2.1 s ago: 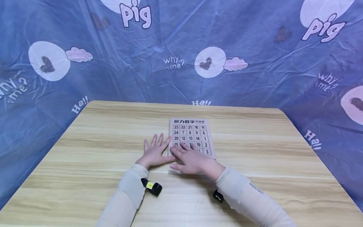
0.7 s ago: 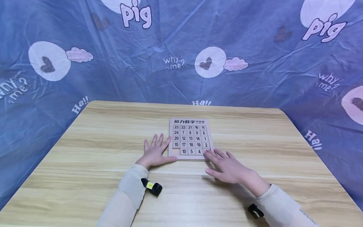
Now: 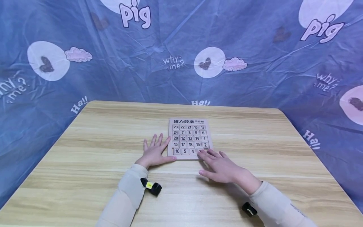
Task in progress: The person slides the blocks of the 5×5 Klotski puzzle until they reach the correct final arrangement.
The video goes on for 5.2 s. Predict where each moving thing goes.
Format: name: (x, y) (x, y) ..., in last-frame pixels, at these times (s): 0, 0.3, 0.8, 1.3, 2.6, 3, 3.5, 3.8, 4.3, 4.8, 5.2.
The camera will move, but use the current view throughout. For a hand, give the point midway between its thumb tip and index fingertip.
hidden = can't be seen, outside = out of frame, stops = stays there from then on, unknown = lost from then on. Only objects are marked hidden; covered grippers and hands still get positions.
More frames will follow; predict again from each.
right hand: (202, 163) (200, 163) (202, 147) (201, 132) (200, 136) (200, 138) (187, 133) (177, 133) (173, 134) unknown

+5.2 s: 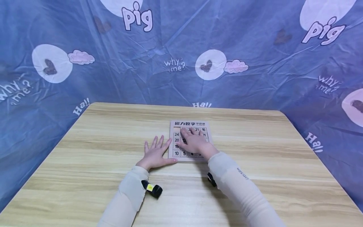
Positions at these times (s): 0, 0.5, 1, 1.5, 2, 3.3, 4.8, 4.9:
number tile 5: (184, 153) hidden hidden hidden hidden (181, 154) (177, 154) (177, 154)
number tile 4: (192, 154) hidden hidden hidden hidden (188, 154) (184, 154) (184, 154)
number tile 2: hidden hidden (208, 154) (208, 154) (208, 154) (204, 154) (200, 155) (200, 155)
right hand: (182, 136) (177, 152) (177, 164) unknown

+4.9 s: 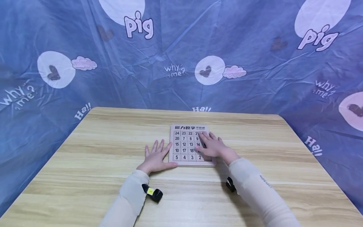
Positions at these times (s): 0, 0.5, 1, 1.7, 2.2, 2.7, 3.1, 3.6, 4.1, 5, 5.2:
right hand: (201, 140) (202, 144) (202, 149) (180, 140) (175, 140) unknown

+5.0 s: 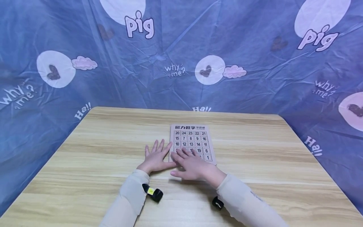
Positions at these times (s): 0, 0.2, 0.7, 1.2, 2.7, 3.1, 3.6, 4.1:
number tile 4: (185, 157) (185, 157) (185, 157) (180, 158) stops
number tile 3: (192, 157) (192, 157) (192, 157) (187, 158) stops
number tile 1: (208, 158) (207, 157) (207, 157) hidden (200, 158) stops
right hand: (176, 164) (185, 164) (208, 167) (203, 168) (202, 140) (202, 145) (202, 147) (179, 140)

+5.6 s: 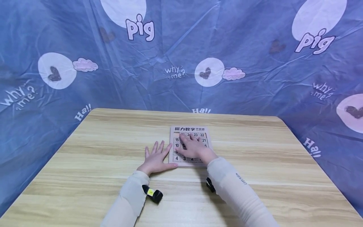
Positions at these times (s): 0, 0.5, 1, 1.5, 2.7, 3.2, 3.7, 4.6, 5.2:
right hand: (181, 141) (178, 155) (175, 171) (174, 169) unknown

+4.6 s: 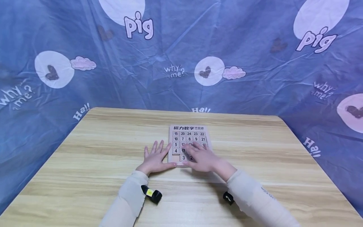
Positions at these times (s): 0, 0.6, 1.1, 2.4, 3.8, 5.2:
right hand: (187, 153) (205, 144) (209, 162) (202, 164) (204, 145) (175, 141)

